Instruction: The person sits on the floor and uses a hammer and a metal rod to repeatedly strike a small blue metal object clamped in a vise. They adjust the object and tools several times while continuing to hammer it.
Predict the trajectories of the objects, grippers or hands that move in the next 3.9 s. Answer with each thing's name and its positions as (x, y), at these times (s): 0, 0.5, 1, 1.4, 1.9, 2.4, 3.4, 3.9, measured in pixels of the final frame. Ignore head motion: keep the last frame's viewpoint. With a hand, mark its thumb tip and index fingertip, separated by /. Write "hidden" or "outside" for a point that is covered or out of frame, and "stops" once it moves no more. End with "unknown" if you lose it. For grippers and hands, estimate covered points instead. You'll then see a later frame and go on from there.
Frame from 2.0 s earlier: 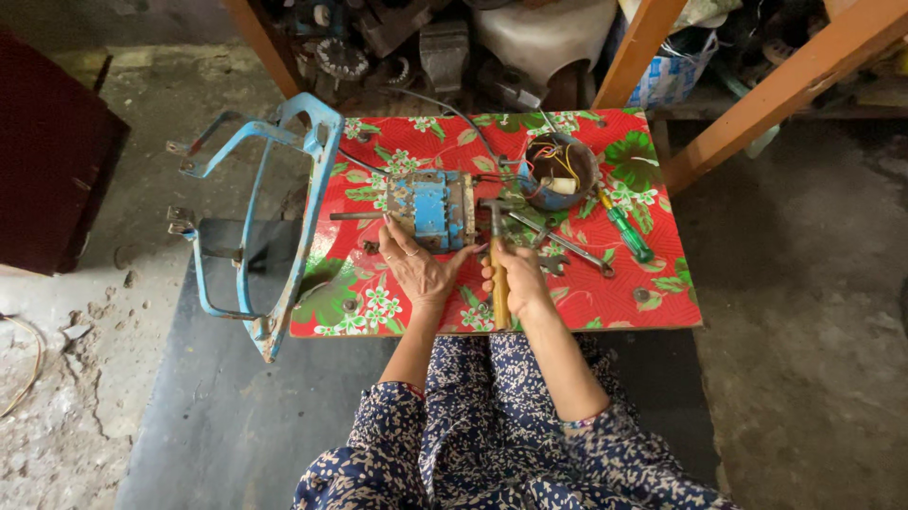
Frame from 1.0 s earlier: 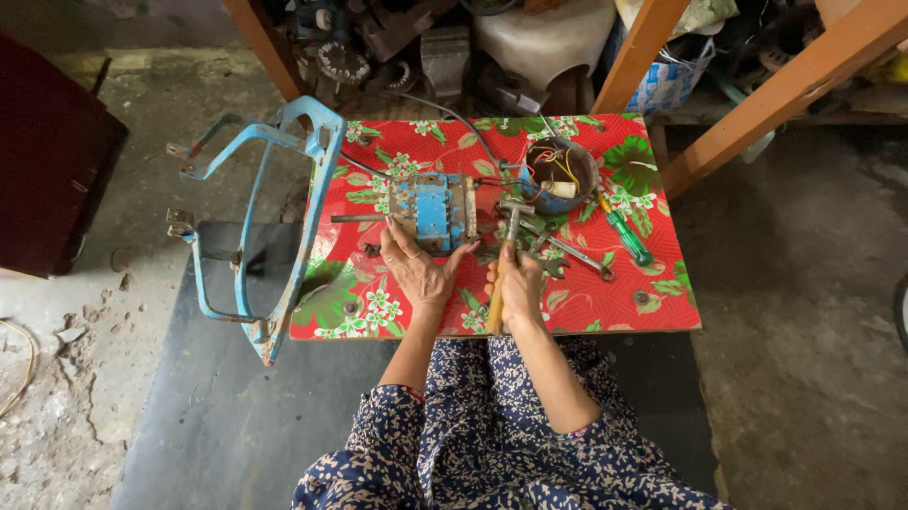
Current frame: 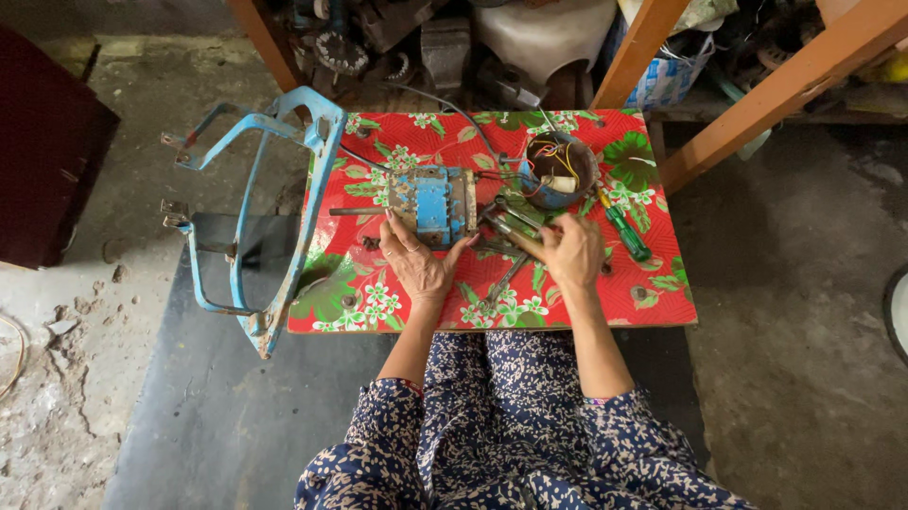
wooden-handled hammer: (526, 244) (512, 259) stops
long silver offset ring wrench: (509, 275) (509, 275) (509, 275) (521, 268) (524, 267) (565, 231) (557, 170) (551, 132)
left hand: (471, 242)/(387, 215) (431, 168)/(396, 164) (435, 152)/(414, 167) (436, 155)/(416, 169) (434, 157)/(414, 169) (433, 158)/(414, 171) (437, 158)/(413, 157) (437, 159)/(413, 161)
right hand: (542, 230)/(552, 227) (550, 239)/(553, 233) (558, 241)/(559, 232) (560, 229)/(562, 218) (547, 241)/(533, 235) (586, 223)/(578, 212) (541, 177)/(532, 187) (541, 137)/(534, 147)

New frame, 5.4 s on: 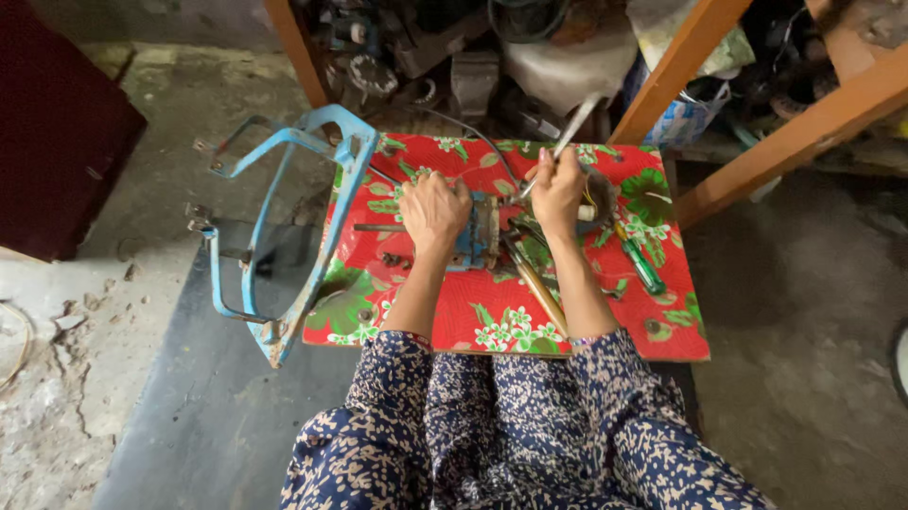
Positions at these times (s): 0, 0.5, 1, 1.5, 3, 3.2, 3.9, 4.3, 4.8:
long silver offset ring wrench: (555, 150) (568, 226) (559, 234) (527, 200) (557, 251) (543, 249) (536, 214) (532, 246) (507, 227)
right hand: (540, 157)/(541, 164) (543, 225)/(550, 221) (534, 231)/(538, 229) (511, 214)/(517, 214) (537, 241)/(531, 239) (527, 242)/(522, 242) (504, 241)/(504, 232) (494, 245)/(502, 239) (493, 240)/(507, 231)

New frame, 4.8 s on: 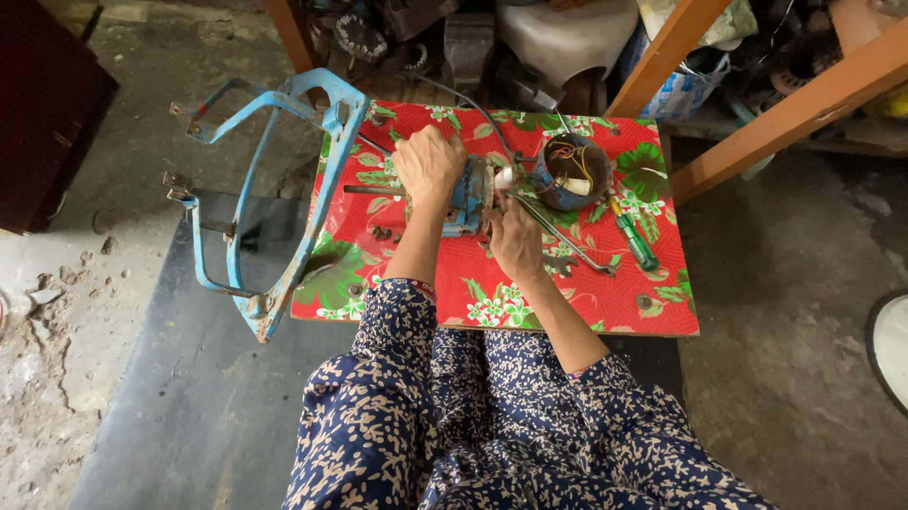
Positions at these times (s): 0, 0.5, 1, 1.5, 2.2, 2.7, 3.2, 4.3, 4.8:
long silver offset ring wrench: (502, 194) (508, 153) (492, 154) (507, 155) (506, 104) (501, 107) (504, 122) (576, 150) (495, 172)
right hand: (487, 208)/(502, 199) (493, 198)/(498, 214) (497, 196)/(489, 209) (510, 194)/(499, 216) (506, 140)/(500, 153) (505, 151)/(502, 154) (504, 150)/(492, 165) (523, 166)/(518, 172) (496, 171)/(502, 168)

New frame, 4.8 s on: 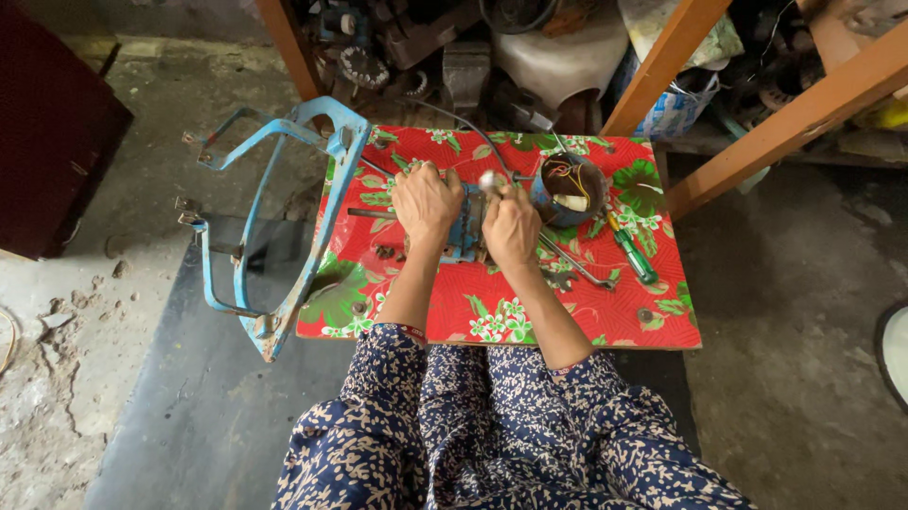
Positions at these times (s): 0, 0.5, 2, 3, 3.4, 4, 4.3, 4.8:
long silver offset ring wrench: (494, 194) (510, 164) (511, 137) (479, 204) (485, 198) (519, 132) (507, 141) (557, 159)
right hand: (494, 193)/(500, 190) (494, 194)/(498, 191) (494, 177)/(506, 194) (500, 201)/(497, 186) (502, 198)/(499, 185) (496, 181)/(510, 197) (495, 177)/(498, 193) (515, 179)/(514, 181)

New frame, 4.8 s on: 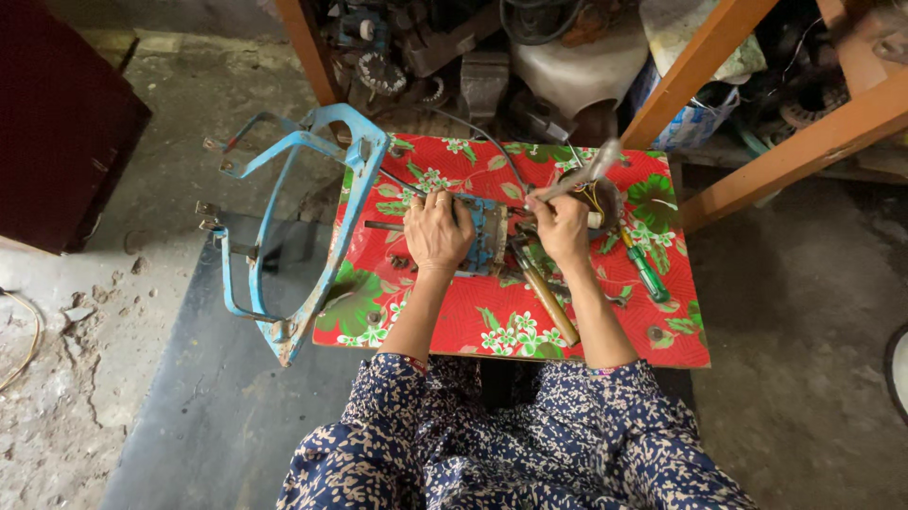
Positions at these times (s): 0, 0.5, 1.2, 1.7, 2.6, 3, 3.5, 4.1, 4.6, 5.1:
long silver offset ring wrench: (570, 181) (534, 227) (525, 148) (588, 176) (508, 255) (514, 158) (557, 191) (527, 265) (528, 165) (570, 156)
right hand: (527, 199)/(526, 201) (511, 213)/(516, 212) (503, 184)/(513, 202) (543, 179)/(537, 200) (497, 208)/(510, 220) (503, 179)/(512, 193) (524, 178)/(526, 203) (506, 213)/(510, 208) (503, 185)/(515, 204) (526, 178)/(523, 191)

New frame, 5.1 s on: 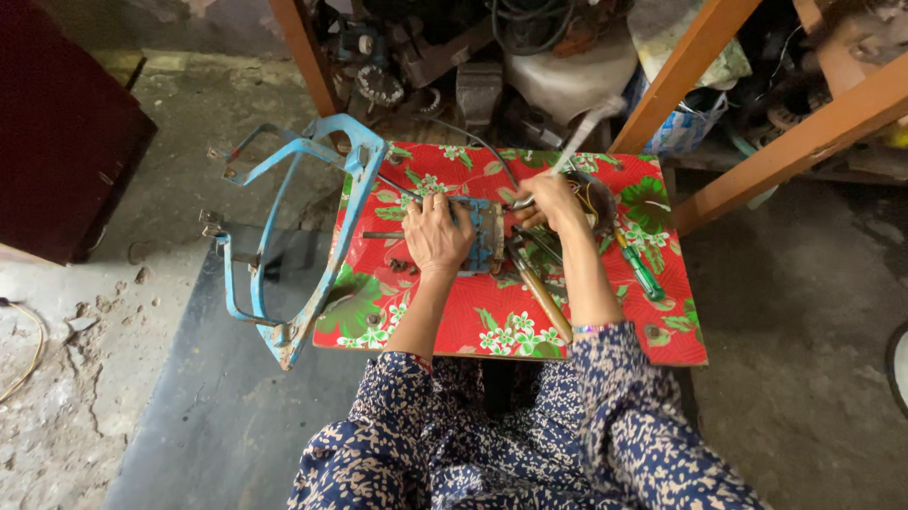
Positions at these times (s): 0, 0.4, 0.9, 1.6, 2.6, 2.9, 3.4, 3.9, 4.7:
long silver offset ring wrench: (565, 157) (554, 232) (522, 256) (518, 147) (527, 262) (512, 229) (524, 146) (546, 195) (528, 241)
right hand: (523, 181)/(520, 193) (513, 193)/(516, 212) (500, 208)/(507, 211) (496, 183)/(504, 200) (493, 223)/(507, 208) (494, 193)/(500, 194) (498, 178)/(507, 201) (505, 183)/(514, 209) (497, 209)/(506, 209)

